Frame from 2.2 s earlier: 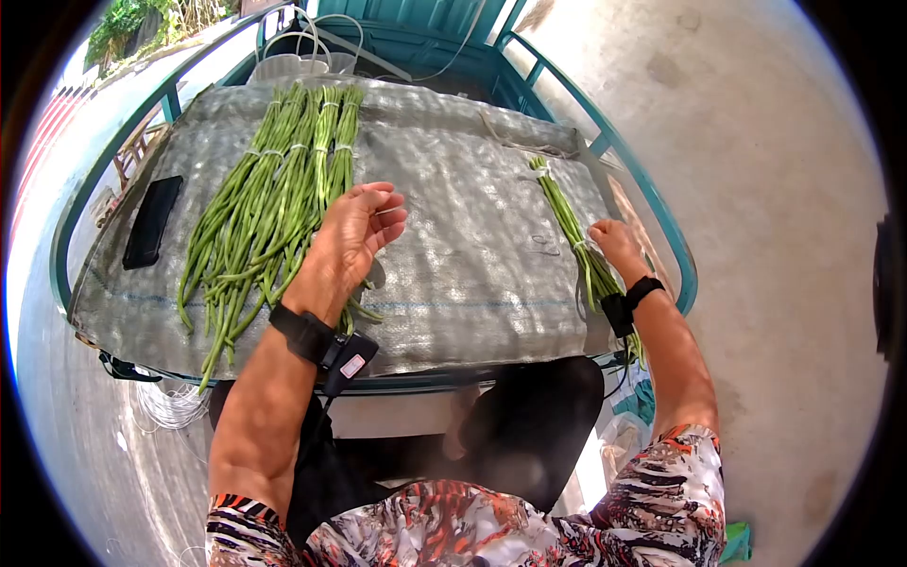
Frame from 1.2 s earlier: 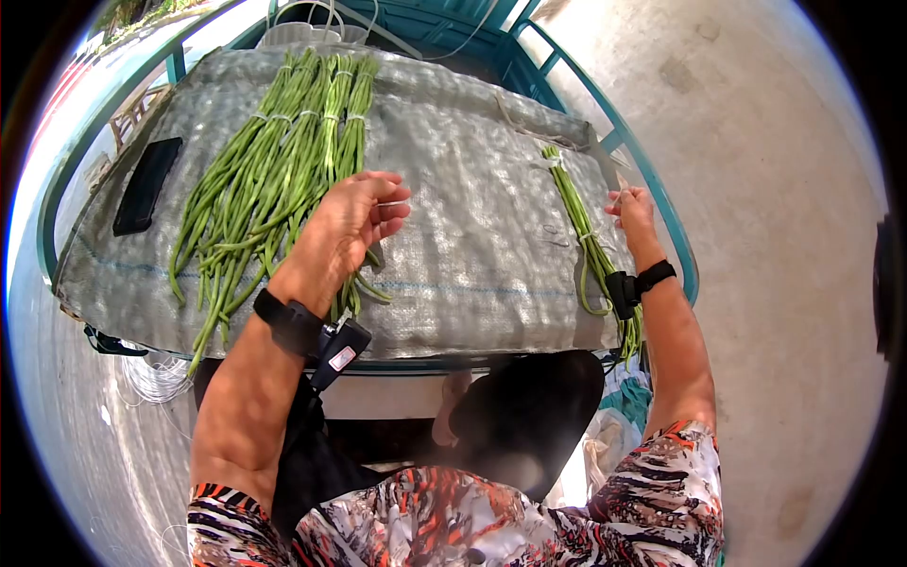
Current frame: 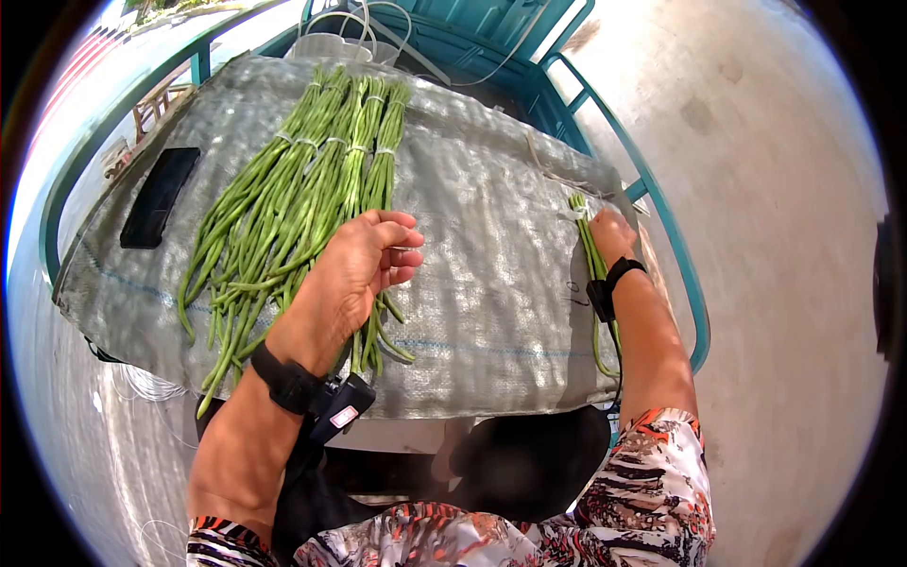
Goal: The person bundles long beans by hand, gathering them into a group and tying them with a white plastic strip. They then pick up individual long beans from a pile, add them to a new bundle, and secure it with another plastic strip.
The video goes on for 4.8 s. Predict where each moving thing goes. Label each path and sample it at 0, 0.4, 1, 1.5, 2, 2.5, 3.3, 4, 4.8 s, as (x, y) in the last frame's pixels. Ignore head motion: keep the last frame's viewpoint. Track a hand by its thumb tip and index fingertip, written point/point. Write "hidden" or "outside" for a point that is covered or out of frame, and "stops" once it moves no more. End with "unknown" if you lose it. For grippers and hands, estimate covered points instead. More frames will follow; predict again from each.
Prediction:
bunch of green long beans: (594, 262) (594, 262) (594, 262) (594, 262) (594, 262) (591, 248) (460, 311) (468, 357) (438, 333)
white plastic strip: (580, 213) (580, 213) (581, 212) (630, 204) (648, 278) (648, 287) stops
left hand: (404, 230)/(407, 224) (403, 228)/(406, 222) (404, 228)/(407, 220) (396, 224)/(402, 216) (401, 224)/(405, 216) (397, 225)/(403, 218) (400, 211)/(411, 209) (413, 224)/(428, 225) (414, 233)/(431, 246)
right hand: (596, 220)/(599, 224) (614, 209)/(617, 216) (598, 219)/(601, 222) (693, 193)/(691, 193) (652, 264)/(658, 265) (590, 277)/(598, 279) (536, 358)/(537, 355) (599, 297)/(605, 295) (474, 369)/(476, 347)

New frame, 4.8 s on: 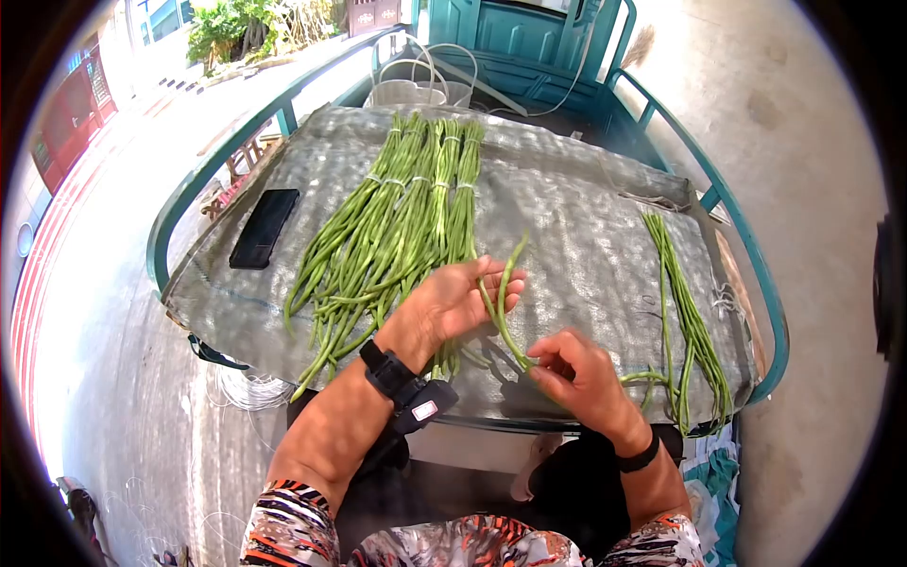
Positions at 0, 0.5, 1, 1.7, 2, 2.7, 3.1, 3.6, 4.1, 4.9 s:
bunch of green long beans: (510, 340) (506, 312) (515, 310) (554, 350) (533, 350) (498, 348) (480, 335) (471, 326) (519, 341) (504, 336)
left hand: (488, 254)/(506, 265) (462, 232)/(484, 226) (464, 221)/(489, 221) (430, 225)/(444, 229) (423, 222)/(439, 221) (450, 227)/(465, 223) (454, 225)/(471, 223) (457, 218)/(479, 215) (440, 221)/(449, 226) (459, 227)/(469, 227)
right hand: (539, 371)/(541, 350) (561, 359)/(563, 344) (574, 349)/(573, 342) (678, 346)/(682, 353) (694, 339)/(700, 339) (657, 281)/(662, 284) (537, 331)/(542, 329) (541, 344)/(544, 339) (697, 338)/(704, 345) (673, 252)/(676, 253)

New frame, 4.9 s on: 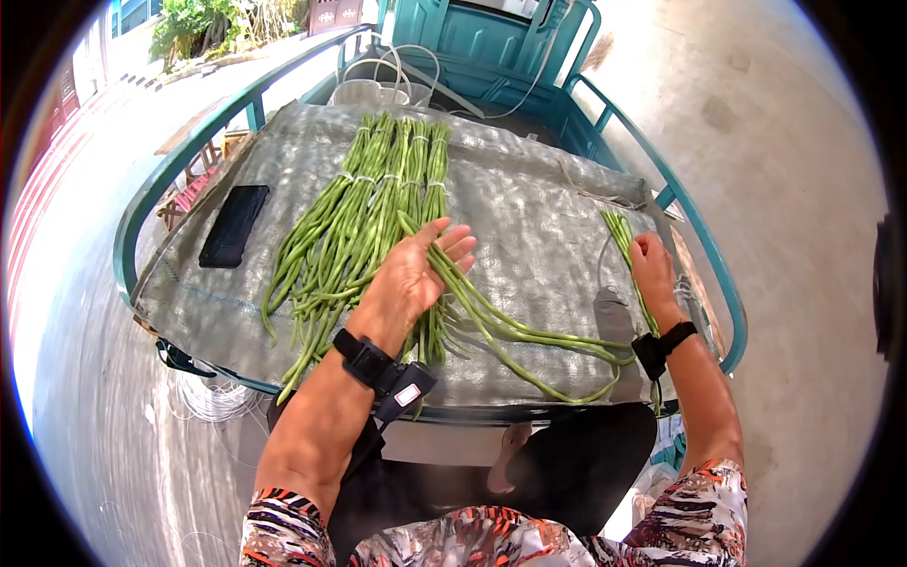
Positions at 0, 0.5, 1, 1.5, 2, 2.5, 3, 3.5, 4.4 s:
bunch of green long beans: (496, 320) (485, 307) (494, 298) (501, 309) (501, 316) (491, 315) (478, 310) (483, 291) (482, 288)
left hand: (440, 221)/(447, 222) (440, 224)/(453, 222) (457, 207)/(478, 201) (426, 210)/(440, 214) (429, 219)/(440, 226) (427, 228)/(445, 229) (432, 236)/(449, 242) (446, 220)/(461, 221) (441, 217)/(461, 215)
right hand: (635, 244)/(637, 245) (526, 341)/(527, 329) (543, 327)/(544, 316) (610, 318)/(613, 323) (637, 282)/(646, 277) (642, 260)/(648, 259) (530, 309)/(530, 296) (540, 328)/(537, 312) (553, 324)/(547, 311)

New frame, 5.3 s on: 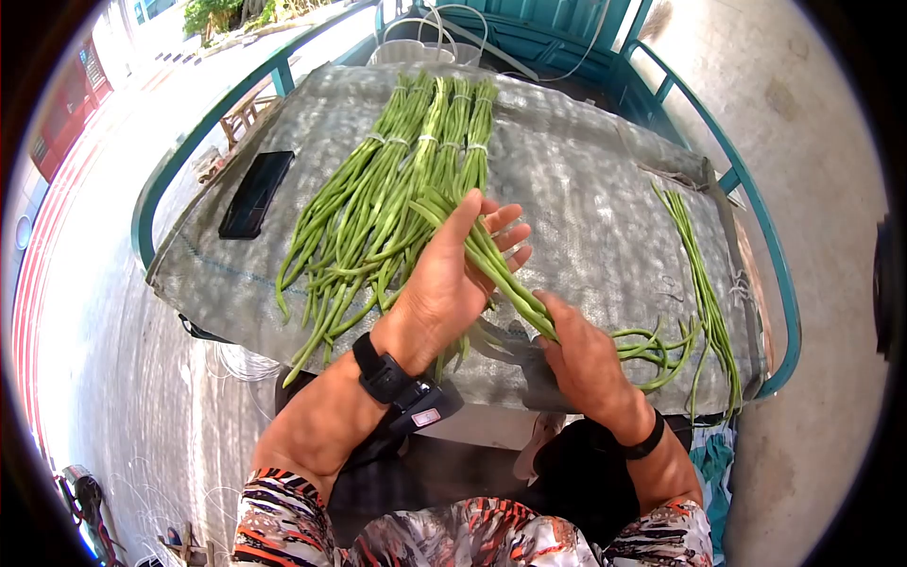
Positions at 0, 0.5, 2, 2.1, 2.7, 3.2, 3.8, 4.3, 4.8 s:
bunch of green long beans: (516, 295) (542, 295) (534, 298) (534, 301) (526, 288) (524, 282) (551, 312) (541, 310) (522, 292)
left hand: (483, 194)/(495, 209) (465, 182)/(473, 213) (471, 189)/(498, 195) (475, 189)/(499, 196) (479, 187)/(509, 188) (481, 185)/(512, 194) (487, 192)/(506, 201) stops
right hand: (546, 342)/(545, 293) (592, 331)/(586, 308) (687, 246)/(688, 240) (670, 239)/(664, 232) (583, 304)/(577, 289) (584, 322)/(579, 304) (695, 265)/(705, 255) (704, 249)/(709, 245) (584, 310)/(588, 298)

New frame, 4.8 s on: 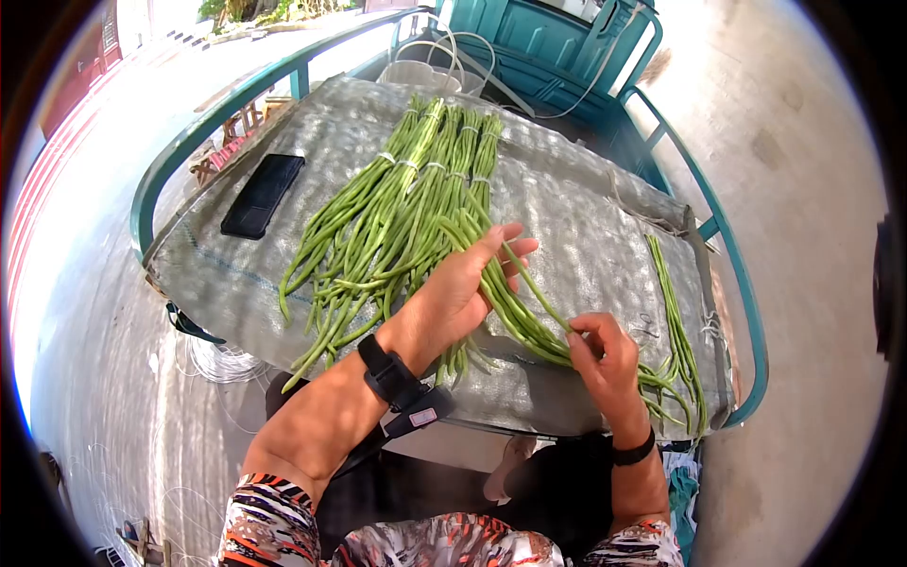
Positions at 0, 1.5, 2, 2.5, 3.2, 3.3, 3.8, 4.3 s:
bunch of green long beans: (522, 319) (530, 312) (548, 330) (542, 329) (536, 332) (536, 332) (522, 319) (526, 318)
left hand: (500, 229)/(517, 232) (500, 226)/(513, 249) (480, 221)/(487, 247) (487, 225)/(494, 244) (489, 231)/(498, 247) (490, 230)/(500, 245) (497, 231)/(512, 234) (504, 235)/(516, 238)
right hand: (575, 339)/(579, 329) (585, 348)/(580, 342) (666, 341)/(674, 345) (672, 307)/(676, 304) (664, 299)/(671, 302) (665, 278)/(666, 283) (561, 326)/(565, 315) (567, 339)/(576, 327)

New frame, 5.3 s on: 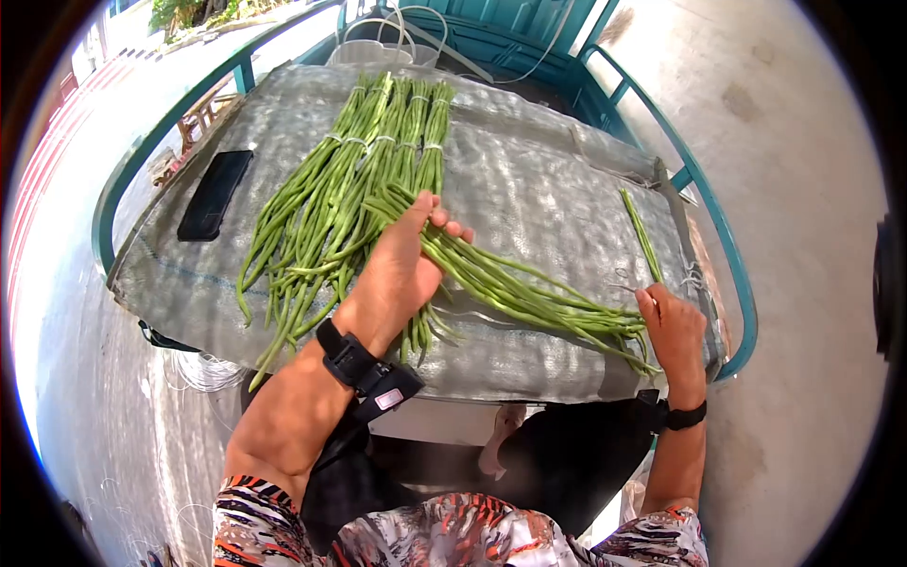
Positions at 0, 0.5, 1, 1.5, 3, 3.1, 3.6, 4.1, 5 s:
bunch of green long beans: (503, 289) (508, 295) (501, 296) (488, 292) (499, 294) (499, 295) (501, 295) (491, 293) (478, 287)
left hand: (429, 192)/(434, 206) (429, 193)/(433, 204) (432, 195)/(437, 204) (439, 191)/(457, 195) (421, 186)/(426, 203) (423, 188)/(428, 202) (430, 189)/(440, 197) (438, 188)/(454, 200) (443, 187)/(458, 184)
right hand: (640, 297)/(651, 301) (656, 267)/(665, 258) (652, 261)/(660, 258) (551, 242)/(556, 235) (645, 287)/(652, 296) (661, 297)/(667, 299) (644, 259)/(652, 258) (628, 209)/(625, 207) (547, 278)/(540, 279)

